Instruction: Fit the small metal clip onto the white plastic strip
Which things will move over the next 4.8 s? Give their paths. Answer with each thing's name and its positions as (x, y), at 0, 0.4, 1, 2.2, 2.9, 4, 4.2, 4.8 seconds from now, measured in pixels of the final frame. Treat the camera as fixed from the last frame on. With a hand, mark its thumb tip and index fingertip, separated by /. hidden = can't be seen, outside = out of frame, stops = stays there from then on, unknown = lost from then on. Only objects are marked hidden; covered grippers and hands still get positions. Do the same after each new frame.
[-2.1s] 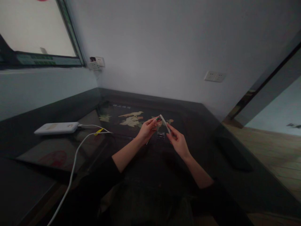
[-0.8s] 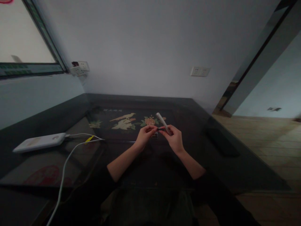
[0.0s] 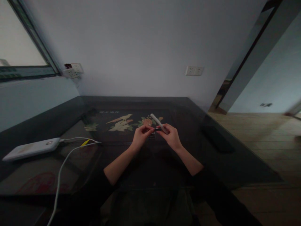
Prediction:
white plastic strip: (158, 122) (159, 122) (159, 123) (157, 119) (152, 123) stops
small dark metal clip on a thin stem: (155, 129) (155, 129) (155, 131) (147, 123) (144, 121) stops
left hand: (155, 129)/(153, 130) (155, 129)/(156, 128) (154, 131)/(159, 129) (147, 123)/(150, 121) (144, 122)/(145, 118) stops
right hand: (157, 131)/(157, 129) (157, 130)/(157, 129) (156, 131)/(156, 130) (160, 128)/(159, 119) (157, 131)/(153, 123) (155, 133)/(153, 123) (154, 135)/(150, 126) (156, 132)/(153, 124)

